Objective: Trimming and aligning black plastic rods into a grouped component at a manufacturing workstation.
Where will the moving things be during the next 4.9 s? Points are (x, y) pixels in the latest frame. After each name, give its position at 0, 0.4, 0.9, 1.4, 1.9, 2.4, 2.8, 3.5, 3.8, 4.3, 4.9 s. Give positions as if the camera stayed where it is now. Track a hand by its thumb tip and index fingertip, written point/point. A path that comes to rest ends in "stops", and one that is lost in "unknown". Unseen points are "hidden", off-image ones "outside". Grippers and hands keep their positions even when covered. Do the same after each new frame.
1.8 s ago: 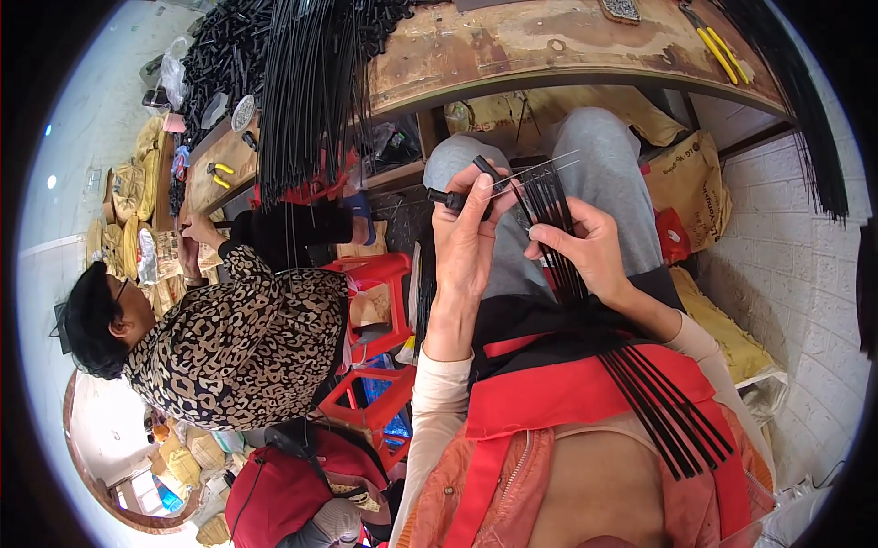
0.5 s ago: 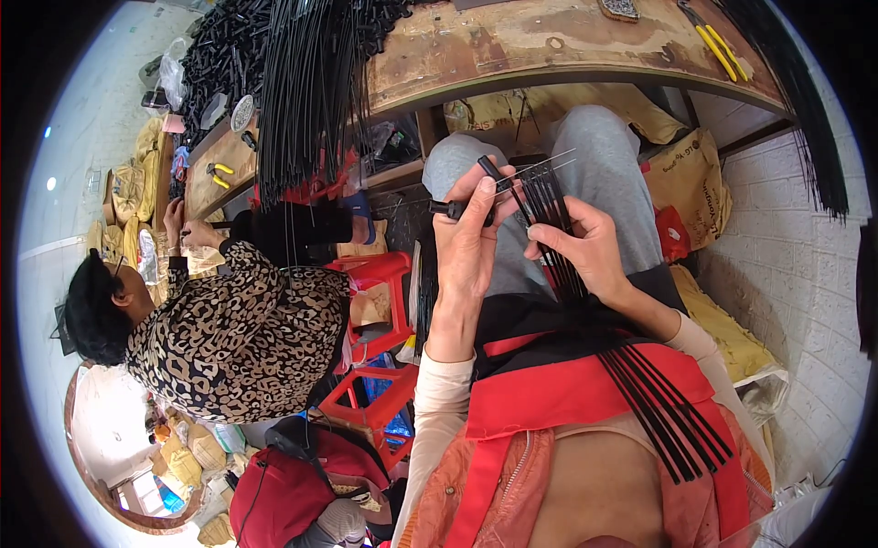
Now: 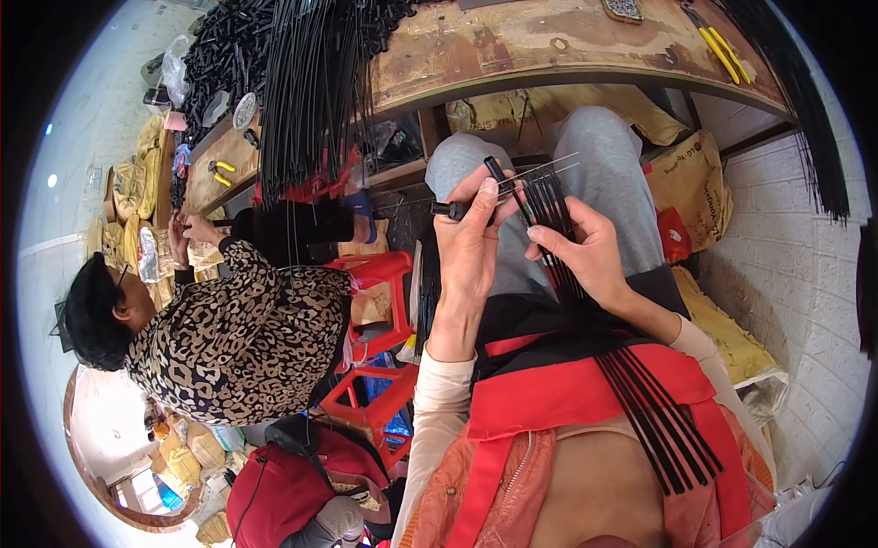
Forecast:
bundle of black umbrella ribs: (571, 290) (567, 285) (571, 289) (578, 297) (576, 297) (559, 277) (558, 268) (557, 272) (558, 273) (564, 280) (568, 287)
black plastic runner sleeve: (451, 210) (446, 220) (454, 218) (465, 217) (472, 222) (468, 138) (475, 125) (476, 135) (476, 143) (480, 156) (487, 159)
left hand: (488, 185)/(494, 166) (486, 194)/(490, 171) (501, 195)/(496, 170) (503, 205)/(503, 173) (502, 204)/(524, 190) (513, 136)/(534, 137) (486, 146)/(484, 128) (484, 153)/(475, 128) (489, 172)/(464, 132) (498, 195)/(482, 137) (501, 201)/(481, 142)
right hand: (535, 231)/(534, 220) (527, 229)/(530, 221) (537, 219)/(530, 208) (540, 223)/(529, 220) (542, 219)/(524, 215) (526, 213)/(509, 201) (524, 201)/(508, 185) (524, 198)/(510, 195) (522, 202)/(505, 192) (531, 213)/(506, 209) (538, 221)/(511, 206)

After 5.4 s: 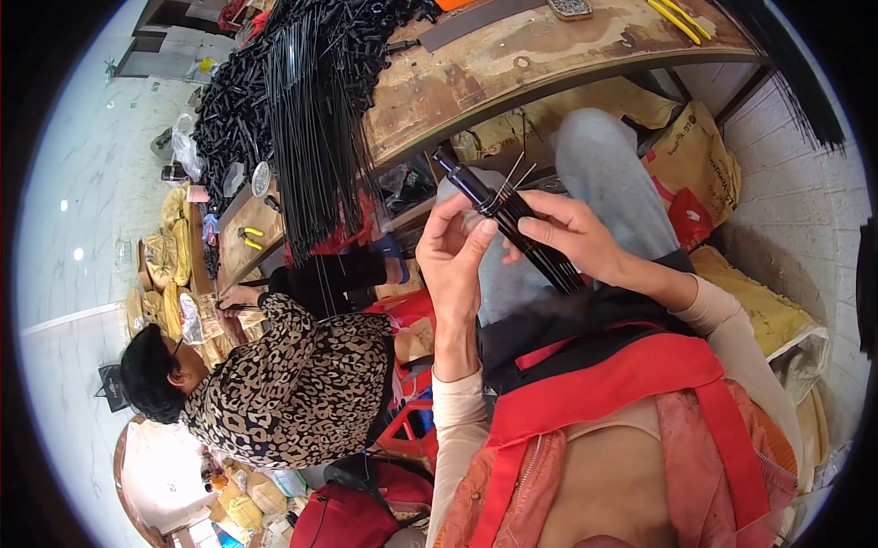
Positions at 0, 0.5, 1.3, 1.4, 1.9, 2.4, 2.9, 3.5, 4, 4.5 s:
bundle of black umbrella ribs: (560, 271) (511, 243) (505, 229) (506, 228) (510, 229) (502, 208) (497, 237) (503, 236) (501, 235) (516, 230)
black plastic runner sleeve: (462, 179) (433, 177) (430, 175) (433, 173) (438, 175) (448, 136) (441, 149) (440, 159) (446, 167) (455, 178)
left hand: (490, 223)/(472, 198) (463, 222)/(453, 189) (455, 209)/(449, 180) (458, 211)/(453, 181) (466, 206)/(456, 178) (464, 186)/(473, 170) (496, 197)/(479, 180) (505, 194)/(491, 181) (498, 194)/(494, 177) (505, 195)/(505, 187)
right hand: (523, 225)/(499, 212) (497, 225)/(490, 214) (494, 212)/(482, 211) (494, 212)/(482, 211) (498, 209)/(487, 208) (504, 196)/(497, 189) (505, 214)/(507, 198) (505, 213)/(511, 197) (507, 214)/(502, 202) (513, 206)/(483, 200)

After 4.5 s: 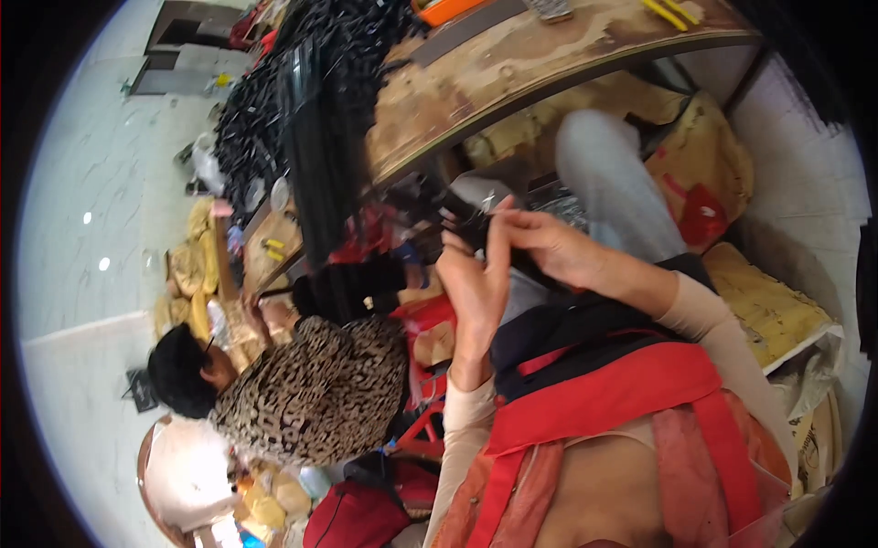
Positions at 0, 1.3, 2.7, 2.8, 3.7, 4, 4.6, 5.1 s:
bundle of black umbrella ribs: (510, 251) (512, 227) (500, 261) (498, 263) (489, 251) (487, 247) (494, 258) (493, 260)
black plastic runner sleeve: (453, 205) (491, 175) (497, 216) (498, 218) (470, 205) (469, 205) (492, 215) (493, 224)
yellow-handled cutting pliers: (668, 11) (600, 198) (556, 275) (553, 277) (512, 251) (482, 228) (537, 266) (538, 270)
left hand: (497, 220)/(498, 211) (547, 208)/(542, 186) (524, 258)/(547, 228) (522, 259)/(544, 231) (511, 231)/(513, 224) (514, 230)/(513, 232) (525, 242)/(520, 239) (528, 251)/(535, 217)
right hand: (506, 229)/(481, 223) (628, 218)/(590, 187) (587, 234)/(626, 305) (587, 232)/(625, 306) (602, 218)/(551, 190) (588, 198)/(531, 179) (616, 271)/(576, 226) (618, 290)/(600, 249)

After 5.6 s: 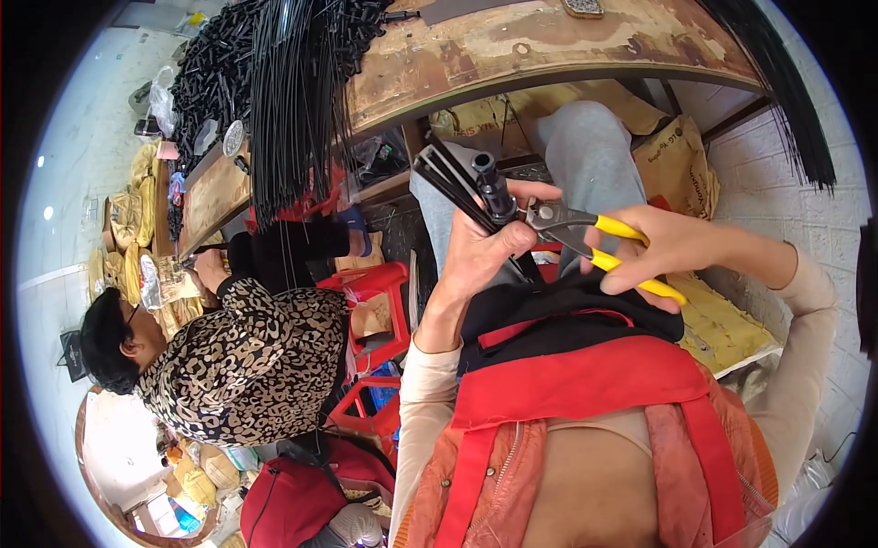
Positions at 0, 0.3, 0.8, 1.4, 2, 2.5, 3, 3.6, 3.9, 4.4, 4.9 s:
bundle of black umbrella ribs: (490, 223) (484, 219) (490, 223) (490, 206) (500, 161) (506, 187) (499, 220) (492, 195) (496, 187) (491, 225) (493, 230)
black plastic runner sleeve: (491, 182) (476, 171) (487, 175) (493, 162) (490, 111) (495, 129) (483, 157) (479, 138) (482, 135) (487, 172) (503, 189)
yellow-handled cutting pliers: (597, 240) (589, 214) (582, 224) (589, 216) (579, 2) outside (598, 8) outside (590, 12) (598, 162) (612, 200)
left hand: (530, 228)/(544, 187) (525, 218)/(534, 179) (535, 219)/(528, 205) (537, 206)/(527, 197) (504, 132)/(526, 133) (513, 156)/(531, 151) (512, 195)/(529, 179) (501, 169)/(518, 161) (483, 161)/(517, 144) (480, 213)/(523, 167) (483, 225)/(541, 176)
right hand: (614, 289)/(596, 254) (611, 246)/(606, 209) (592, 244)/(590, 245) (582, 231)/(592, 249) (607, 6)/outside outside (566, 33)/(560, 36) outside (573, 38)/(571, 48) (545, 196)/(551, 186) (546, 220)/(555, 195)

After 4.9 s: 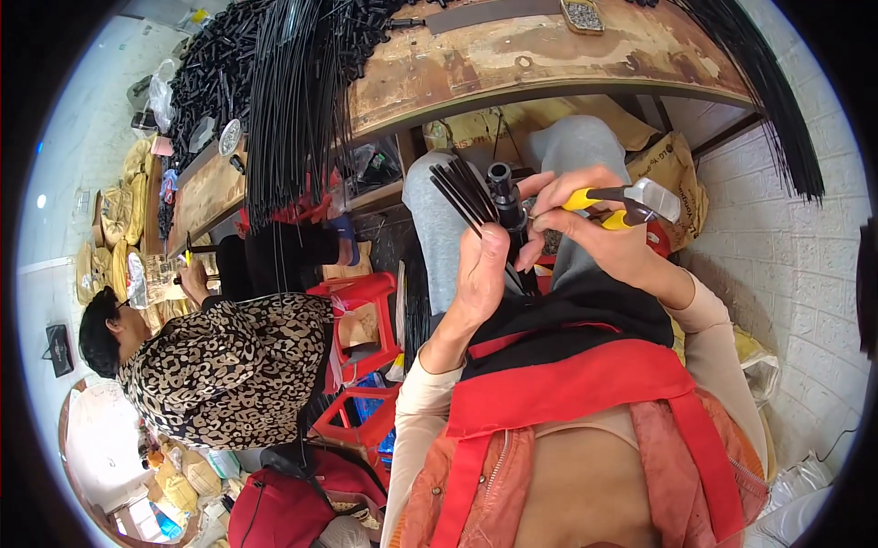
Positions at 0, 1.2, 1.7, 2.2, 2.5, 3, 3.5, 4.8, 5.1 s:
bundle of black umbrella ribs: (494, 233) (492, 227) (496, 227) (489, 218) (497, 220) (497, 212) (504, 229) (525, 155) (638, 189)
black plastic runner sleeve: (505, 193) (507, 191) (515, 190) (498, 180) (512, 186) (508, 175) (508, 191) hidden hidden
yellow-handled cutting pliers: (610, 205) (604, 208) (612, 215) (573, 144) (592, 160) (599, 233) (610, 245) (584, 47) (584, 47)
left hand: (488, 226)/(541, 184) (494, 223)/(538, 174) (508, 224)/(546, 177) (488, 214)/(524, 153) (492, 216)/(530, 156) (498, 210)/(548, 208) (495, 223)/(542, 225) (296, 192)/(330, 165) (478, 181)/(520, 183)
right hand: (547, 224)/(557, 200) (552, 223)/(559, 203) (548, 221)/(557, 200) (537, 208)/(541, 178) (542, 221)/(547, 184) (611, 251)/(602, 242) (604, 257)/(610, 266) (658, 182)/(633, 143) (761, 217)/(779, 200)

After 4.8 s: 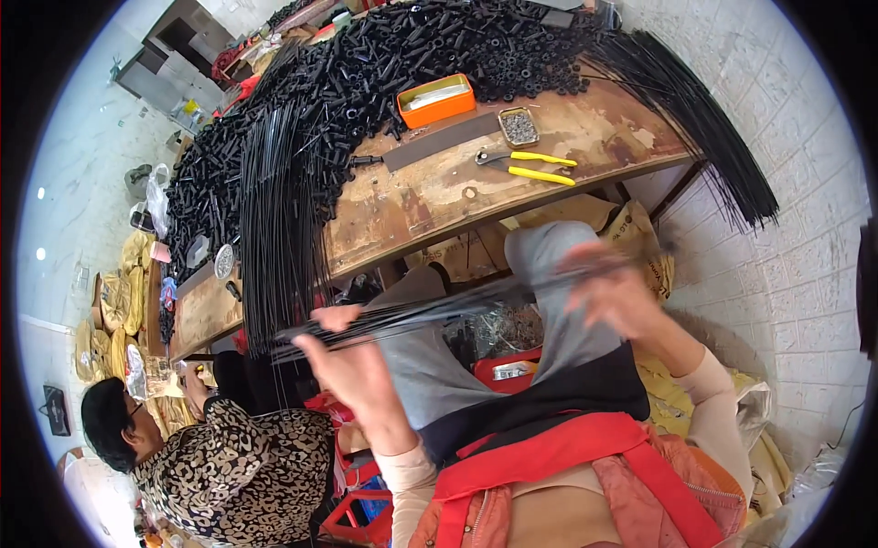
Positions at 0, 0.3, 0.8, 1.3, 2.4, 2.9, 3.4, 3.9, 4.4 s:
bundle of black umbrella ribs: (473, 301) (584, 299) (507, 354) (494, 354) (503, 300) (514, 318) (517, 360) stops
small black plastic ring cap: hidden hidden hidden hidden (532, 92) (522, 236) (539, 287) (543, 285) (550, 287)
left hand: (290, 341)/(316, 318) (448, 308)/(485, 305) (502, 324)/(498, 298) (488, 327)/(470, 325) (505, 286)/(499, 278) (536, 291)/(536, 246) (538, 328)/(541, 287) (542, 324)/(545, 290) (549, 322)/(549, 290)
right hand: (597, 295)/(572, 262) (699, 297)/(715, 275) (514, 323)/(514, 305) (501, 330)/(514, 308) (530, 94)/(530, 85) (537, 236)/(519, 230) (549, 274)/(540, 271) (553, 284)/(546, 274) (563, 276)/(556, 271)

